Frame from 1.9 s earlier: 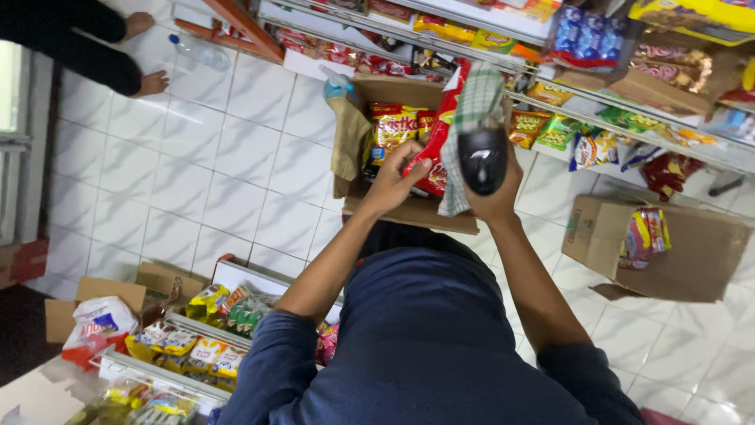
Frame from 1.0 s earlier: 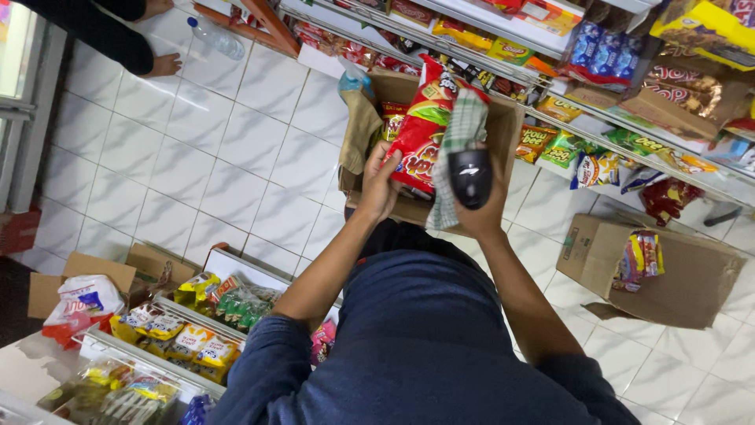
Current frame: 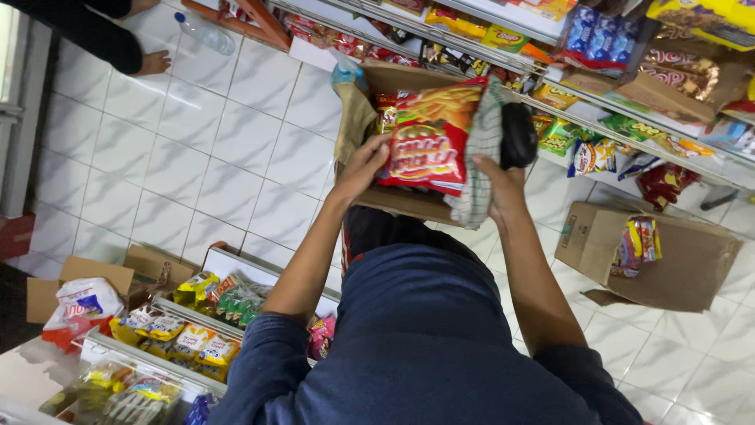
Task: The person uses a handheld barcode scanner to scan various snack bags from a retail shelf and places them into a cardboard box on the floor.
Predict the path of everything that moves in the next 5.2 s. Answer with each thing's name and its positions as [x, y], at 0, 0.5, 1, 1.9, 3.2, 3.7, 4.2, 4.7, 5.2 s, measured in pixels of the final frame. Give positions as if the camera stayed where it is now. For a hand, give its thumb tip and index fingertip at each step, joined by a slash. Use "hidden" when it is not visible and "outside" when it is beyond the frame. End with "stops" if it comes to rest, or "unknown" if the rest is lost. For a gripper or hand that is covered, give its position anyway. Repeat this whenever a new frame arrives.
black handheld barcode scanner: [517, 135] [490, 145] [498, 147] [536, 154] [475, 91] outside outside hidden hidden
red French Fries snack bag: [429, 136] [417, 147] [404, 146] [466, 138] [386, 28] outside outside hidden hidden
green and white checked cloth: [480, 153] [459, 146] [480, 145] [518, 183] stops
left hand: [392, 149]/[395, 131] [395, 154]/[411, 149] [383, 157]/[406, 157] [435, 167]/[440, 138] [361, 96]/[326, 49] [313, 59]/outside outside unknown
right hand: [475, 159]/[483, 136] [449, 164]/[465, 150] [468, 157]/[498, 139] [509, 159]/[518, 157] [420, 108]/[459, 63] [484, 21]/outside outside unknown

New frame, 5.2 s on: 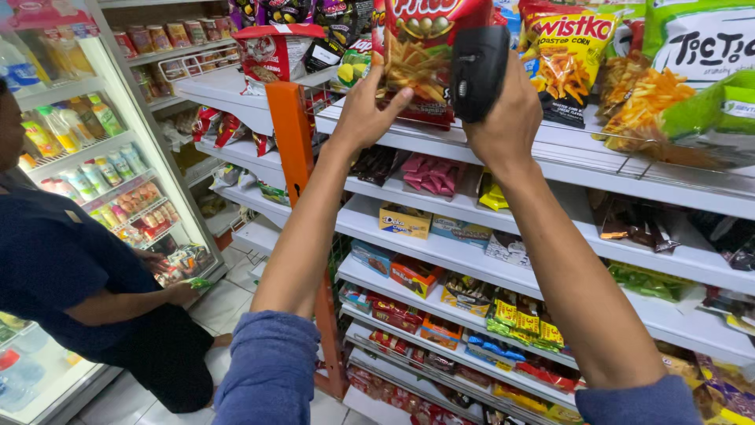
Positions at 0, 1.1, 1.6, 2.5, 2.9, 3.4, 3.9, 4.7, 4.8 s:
black handheld barcode scanner: [478, 73] [443, 113] [435, 128] [471, 258] [511, 348] [486, 410] outside [476, 409] [489, 402]
red French Fries snack bag: [422, 47] [441, 31] [430, 39] hidden hidden hidden hidden hidden hidden
yellow Twistko snack bag: outside outside outside outside outside outside outside [470, 375] [465, 381]
left hand: [409, 92]/[390, 70] [406, 83]/[390, 95] [412, 102]/[383, 67] [438, 241]/[444, 220] [477, 345]/[484, 330] [456, 418]/[460, 407] outside [442, 418]/[433, 409] [437, 422]/[431, 416]
right hand: [461, 87]/[489, 47] [473, 138]/[473, 95] [469, 144]/[459, 101] [469, 255]/[482, 226] [495, 351]/[508, 332] [475, 419]/[478, 419] outside [470, 422]/[473, 416] [481, 416]/[488, 407]

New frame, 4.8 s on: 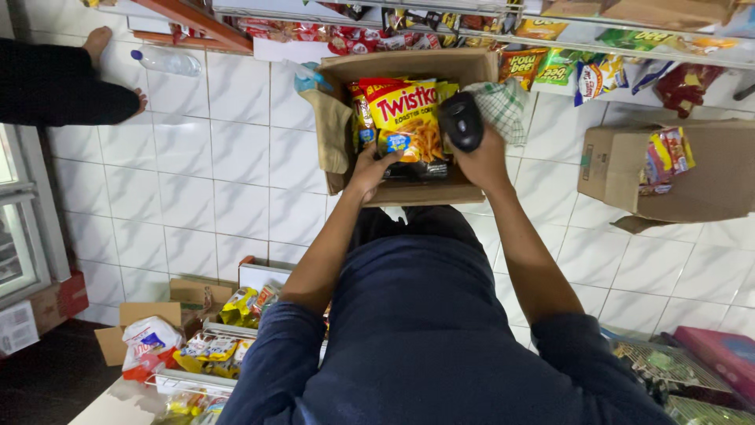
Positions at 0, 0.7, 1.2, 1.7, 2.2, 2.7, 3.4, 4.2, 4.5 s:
black handheld barcode scanner: [460, 120] [488, 138] [413, 124] [416, 187] [421, 179] [510, 140] [494, 156] [519, 124] [528, 141]
green and white checked cloth: [501, 109] [435, 144] [374, 110] [378, 168] [387, 171] [438, 185] [395, 203] [483, 169] [515, 204]
yellow Twistko snack bag: [409, 124] [383, 127] [357, 156] [343, 130] [369, 121] [369, 163] [389, 147] [421, 132] [442, 147]
left hand: [401, 156]/[396, 144] [390, 156]/[371, 124] [394, 181]/[375, 146] [372, 169]/[346, 132] [396, 160]/[370, 118] [365, 180]/[363, 138] [394, 171]/[408, 157] [408, 147]/[416, 142] [415, 148]/[435, 148]
right hand: [448, 142]/[459, 126] [471, 151]/[480, 131] [397, 139]/[418, 87] [406, 192]/[417, 148] [415, 173]/[417, 142] [475, 159]/[481, 131] [455, 156]/[476, 128] [504, 145]/[518, 124] [501, 149]/[520, 136]

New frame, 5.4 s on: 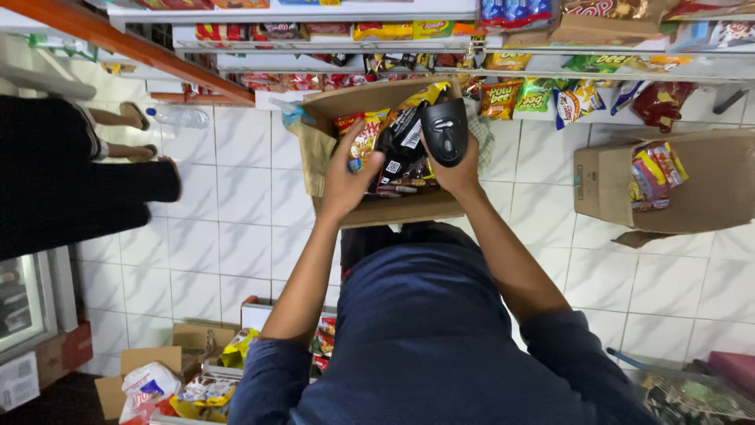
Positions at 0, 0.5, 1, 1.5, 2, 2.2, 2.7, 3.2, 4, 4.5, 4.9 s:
black handheld barcode scanner: [445, 131] [449, 135] [421, 165] [526, 171] [644, 223] [692, 206] outside hidden hidden hidden hidden
yellow Twistko snack bag: [405, 136] [401, 143] [401, 128] [461, 141] [567, 162] [598, 128] hidden hidden hidden hidden hidden
left hand: [379, 155]/[359, 124] [385, 141]/[388, 120] [383, 135]/[389, 114] [428, 217]/[456, 212] [456, 186]/[490, 131] [459, 171]/[486, 155] outside unknown
right hand: [422, 138]/[432, 132] [428, 151]/[439, 135] [413, 186]/[424, 173] [487, 172]/[503, 167] [557, 215]/[632, 178] [579, 204]/[668, 149] [644, 80]/outside unknown

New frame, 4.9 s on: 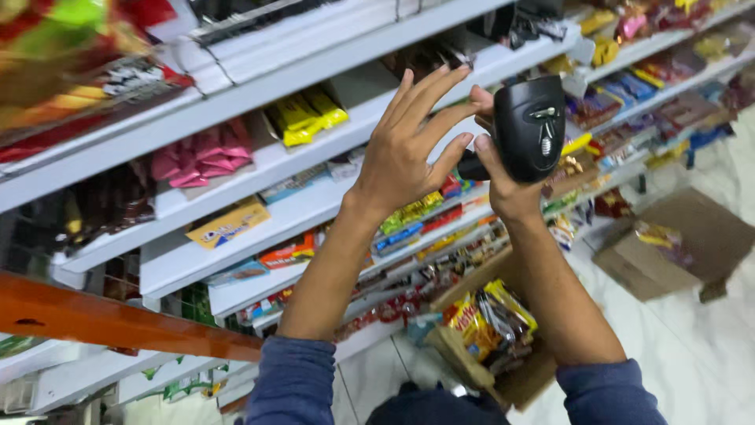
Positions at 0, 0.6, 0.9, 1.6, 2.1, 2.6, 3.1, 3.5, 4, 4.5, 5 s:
black handheld barcode scanner: [528, 128] [541, 318] [543, 382] [549, 383] [546, 380] [560, 366] [586, 319] [546, 354] [556, 336] [506, 345] [542, 333]
green and white checked cloth: [557, 282] [557, 282] [557, 282] [557, 282] [557, 282] [557, 282] [579, 268] [557, 285] [539, 278] [522, 292] [515, 319]
yellow Twistko snack bag: [483, 335] [483, 335] [483, 335] [490, 338] [499, 348] [514, 358] [518, 341] [505, 312] [492, 311] [478, 319] [500, 301]
left hand: [464, 139]/[472, 105] [501, 318]/[507, 306] [492, 370]/[488, 362] [478, 354]/[463, 337] [477, 361]/[458, 342] [495, 379]/[482, 367] [499, 364]/[488, 357] [496, 344]/[495, 343] [490, 345]/[493, 339] [474, 349]/[475, 339] [488, 351]/[487, 314]
right hand: [477, 139]/[491, 96] [518, 324]/[525, 312] [529, 390]/[528, 382] [539, 386]/[535, 385] [539, 385]/[535, 386] [552, 370]/[546, 368] [568, 321]/[569, 316] [539, 367]/[534, 358] [542, 347]/[553, 332] [501, 354]/[509, 322] [519, 335]/[529, 333]

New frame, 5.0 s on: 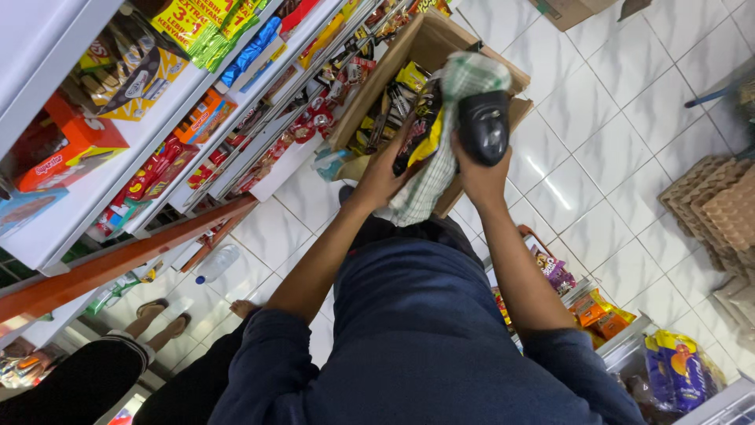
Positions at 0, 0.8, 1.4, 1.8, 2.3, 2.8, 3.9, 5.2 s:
black handheld barcode scanner: [484, 126] [508, 128] [514, 101] [428, 45] [474, 72] [475, 95] [341, 155] [542, 35]
green and white checked cloth: [446, 136] [485, 157] [470, 120] [402, 61] [401, 34] [401, 34] [401, 34] hidden
yellow Twistko snack bag: [421, 130] [453, 173] [425, 119] [365, 117] [417, 117] [414, 147] [281, 170] outside
left hand: [419, 165]/[410, 118] [417, 179]/[460, 157] [409, 144]/[397, 123] [363, 155]/[342, 141] [407, 174]/[426, 138] [375, 134]/[355, 107] [274, 186]/[249, 168] [369, 20]/outside
right hand: [454, 140]/[466, 129] [502, 155]/[512, 139] [495, 119]/[512, 102] [424, 76]/[439, 33] [447, 84]/[447, 79] [440, 132]/[445, 102] [331, 185]/[332, 178] [474, 60]/[512, 4]

